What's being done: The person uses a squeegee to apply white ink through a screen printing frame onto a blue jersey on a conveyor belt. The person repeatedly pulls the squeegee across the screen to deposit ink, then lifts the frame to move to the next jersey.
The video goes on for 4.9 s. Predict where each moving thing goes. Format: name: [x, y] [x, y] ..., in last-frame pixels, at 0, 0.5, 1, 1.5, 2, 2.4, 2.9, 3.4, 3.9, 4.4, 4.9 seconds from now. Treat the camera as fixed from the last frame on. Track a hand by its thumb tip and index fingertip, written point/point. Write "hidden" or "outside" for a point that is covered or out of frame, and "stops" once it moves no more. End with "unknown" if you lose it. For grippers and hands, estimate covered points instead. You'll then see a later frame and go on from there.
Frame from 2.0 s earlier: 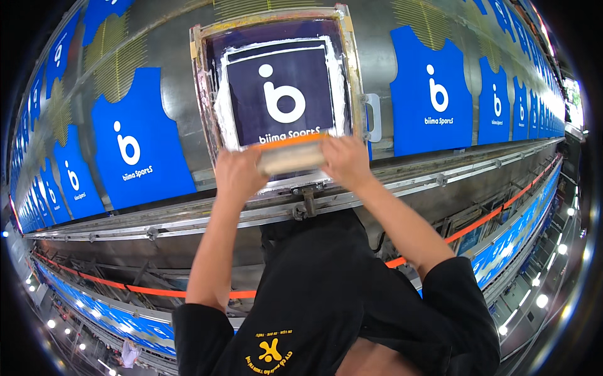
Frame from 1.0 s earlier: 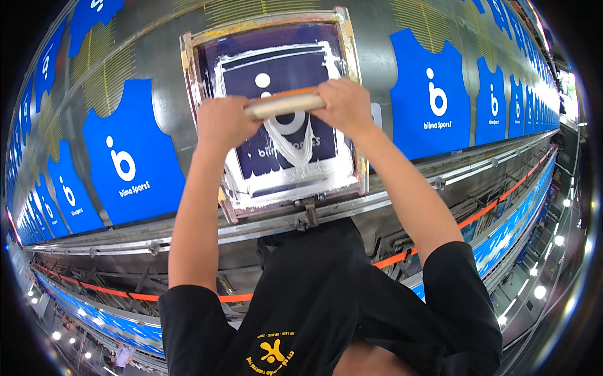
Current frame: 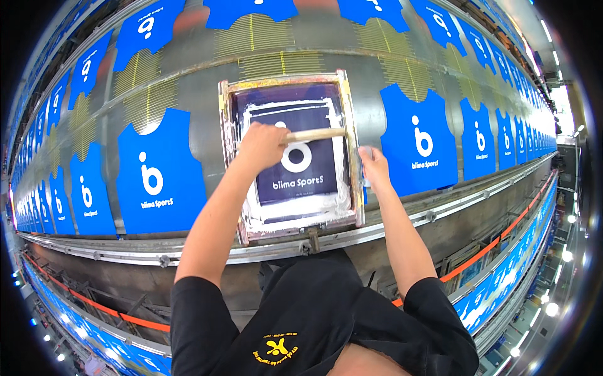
wooden squeegee with orange blade: [301, 136] [297, 162] [276, 216] [164, 232] [156, 147] [157, 137] [156, 151] [163, 230] [152, 138] [162, 200] [167, 223]
screen printing frame: [292, 155] [295, 152] [266, 155] [167, 175] [171, 176] [154, 177] [154, 177] [154, 177] [154, 177] [154, 177] [159, 179]
left hand: [283, 145]/[288, 140] [282, 172]/[289, 161] [258, 228]/[267, 211] [156, 237]/[160, 226] [144, 159]/[149, 148] [140, 152]/[140, 146] [145, 162]/[142, 157] [153, 234]/[149, 226] [142, 151]/[137, 148] [151, 210]/[149, 199] [159, 232]/[159, 222]
right hand: [360, 147]/[360, 150] [367, 141]/[366, 142] [343, 136]/[343, 135] [213, 168]/[220, 165] [212, 171]/[223, 168] [181, 150]/[194, 135] [170, 156]/[176, 147] [181, 236]/[178, 228] [163, 141]/[171, 133] [178, 206]/[178, 197] [199, 178]/[212, 165]

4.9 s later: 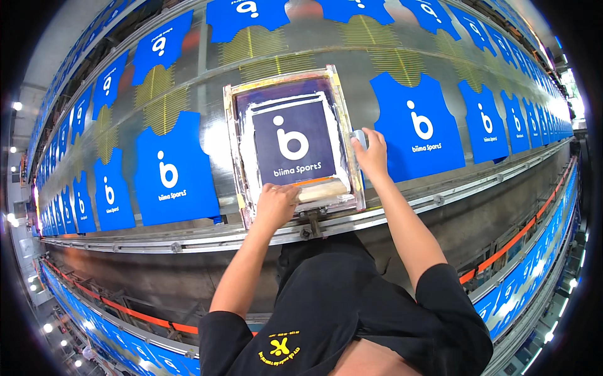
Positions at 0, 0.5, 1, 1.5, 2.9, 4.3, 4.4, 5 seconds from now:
wooden squeegee with orange blade: [306, 192] [298, 133] [297, 157] [285, 205] [173, 138] [172, 140] [172, 141] [177, 219]
screen printing frame: [293, 147] [292, 145] [291, 141] [272, 148] [173, 173] stops
left hand: [294, 203]/[296, 192] [280, 143]/[286, 136] [283, 169]/[291, 154] [268, 216]/[276, 200] [160, 150]/[161, 142] [161, 149]/[160, 145] [161, 150]/[159, 146] [165, 224]/[163, 216]
right hand: [350, 142]/[360, 132] [357, 136]/[362, 133] [359, 134]/[363, 130] [337, 123]/[342, 118] [198, 148]/[209, 135] [182, 141]/[188, 133] [181, 142]/[187, 134] [191, 226]/[191, 216]

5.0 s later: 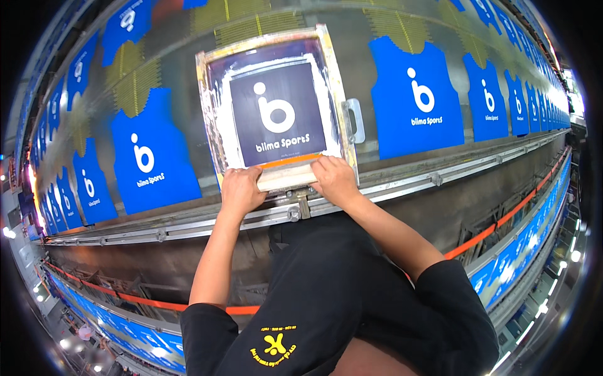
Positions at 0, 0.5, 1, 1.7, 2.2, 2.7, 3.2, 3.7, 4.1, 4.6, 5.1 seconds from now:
wooden squeegee with orange blade: [287, 175] [284, 135] [276, 73] [267, 180] [164, 205] [145, 129] [140, 121] [155, 178] [156, 195] [145, 118] [159, 203]
screen printing frame: [278, 113] [278, 115] [282, 118] [256, 119] [164, 149] [170, 152] [154, 155] stops
left hand: [264, 185]/[259, 174] [270, 146]/[275, 136] [259, 86]/[265, 76] [249, 196]/[254, 173] [157, 217]/[159, 200] [134, 142]/[140, 131] [132, 135]/[131, 128] [144, 188]/[143, 178] [146, 203]/[144, 198] [134, 131]/[133, 124] [148, 208]/[147, 200]
right hand: [309, 182]/[315, 169] [357, 105]/[362, 105] [354, 101]/[355, 104] [329, 89]/[334, 85] [202, 136]/[210, 132] [202, 141]/[211, 135] [151, 123]/[158, 107] [172, 176]/[170, 173] [174, 192]/[172, 188] [156, 117]/[163, 109] [178, 202]/[175, 197]

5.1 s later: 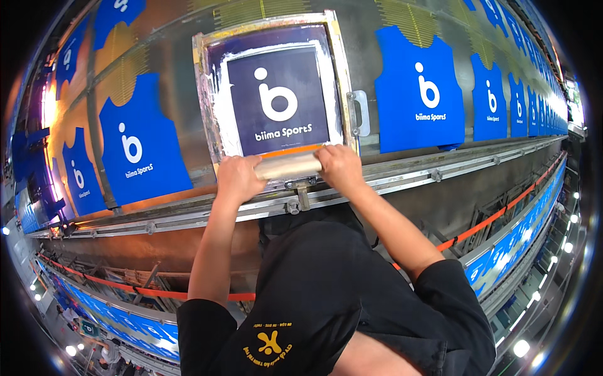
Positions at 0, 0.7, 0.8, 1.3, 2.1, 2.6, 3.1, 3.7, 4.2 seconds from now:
wooden squeegee with orange blade: [288, 164] [286, 127] [281, 88] [277, 59] [316, 158] [400, 144] [454, 182] [457, 192] [456, 201]
screen printing frame: [276, 103] [276, 97] [276, 99] [276, 97] [302, 90] [456, 145] [475, 200] [473, 202] [472, 214]
left hand: [267, 171]/[261, 160] [266, 135]/[279, 128] [260, 98]/[273, 91] [254, 69]/[266, 59] [308, 178]/[296, 163] [389, 135]/[389, 142] [452, 168]/[437, 173] [456, 181]/[437, 179] [458, 186]/[445, 206]
right hand: [318, 163]/[321, 156] [350, 89]/[353, 89] [353, 89]/[356, 90] [358, 90]/[360, 89] [398, 85]/[396, 83] [506, 227]/[503, 223] [507, 286]/[504, 283] [501, 286]/[497, 282] [490, 291]/[486, 288]

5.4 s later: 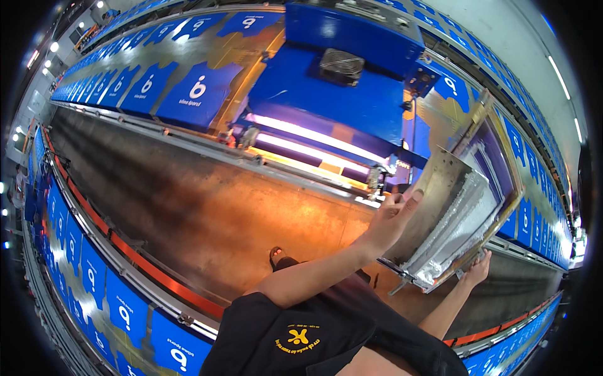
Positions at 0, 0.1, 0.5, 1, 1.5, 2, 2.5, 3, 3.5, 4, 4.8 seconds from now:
wooden squeegee with orange blade: [432, 212] [408, 213] [270, 154] [153, 110] [199, 88] [235, 105] [227, 88] [260, 129] [265, 127] [296, 86] [294, 87]
screen printing frame: [462, 197] [450, 193] [361, 137] [234, 82] [257, 85] [278, 104] [277, 116] [277, 119] [278, 115] [280, 118] [280, 109]
left hand: [415, 194]/[411, 201] [384, 194]/[385, 202] [235, 139]/[270, 146] [129, 102]/[149, 102] [181, 76]/[196, 84] [223, 92]/[232, 103] [229, 80]/[225, 92] [259, 133]/[249, 127] [261, 127]/[259, 124] [289, 91]/[286, 84] [283, 89]/[274, 85]
right hand: [490, 253]/[484, 249] [489, 250]/[483, 246] [479, 214]/[475, 206] [292, 76]/[298, 77] [308, 82]/[310, 87] [336, 113]/[338, 118] [325, 121]/[332, 125] [325, 123]/[332, 127] [324, 123]/[334, 127] [325, 127]/[334, 129] [305, 94]/[314, 93]

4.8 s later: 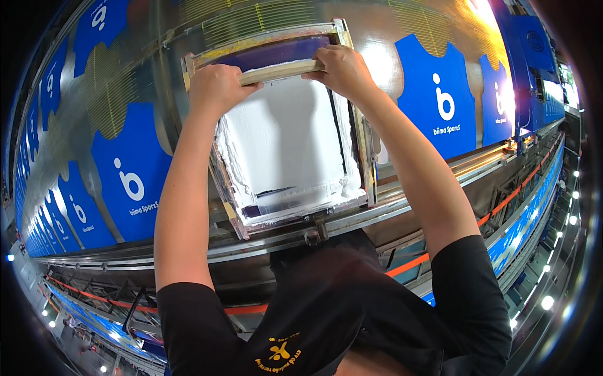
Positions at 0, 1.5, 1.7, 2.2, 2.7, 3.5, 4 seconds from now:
wooden squeegee with orange blade: [278, 72] [292, 137] [305, 191] [310, 195] [294, 80] [305, 200] [172, 224]
screen printing frame: [281, 130] [281, 130] [281, 130] [283, 123] [286, 123] [286, 129] [153, 168]
left hand: [261, 89]/[238, 88] [270, 154]/[257, 143] [279, 205]/[271, 190] [293, 203]/[299, 189] [267, 97]/[276, 86] [284, 215]/[294, 195] [161, 239]/[161, 222]
right hand: [306, 77]/[320, 66] [327, 138]/[331, 128] [334, 190]/[336, 181] [360, 104]/[368, 99] [371, 109]/[373, 109] [379, 94]/[377, 92] [202, 150]/[210, 145]

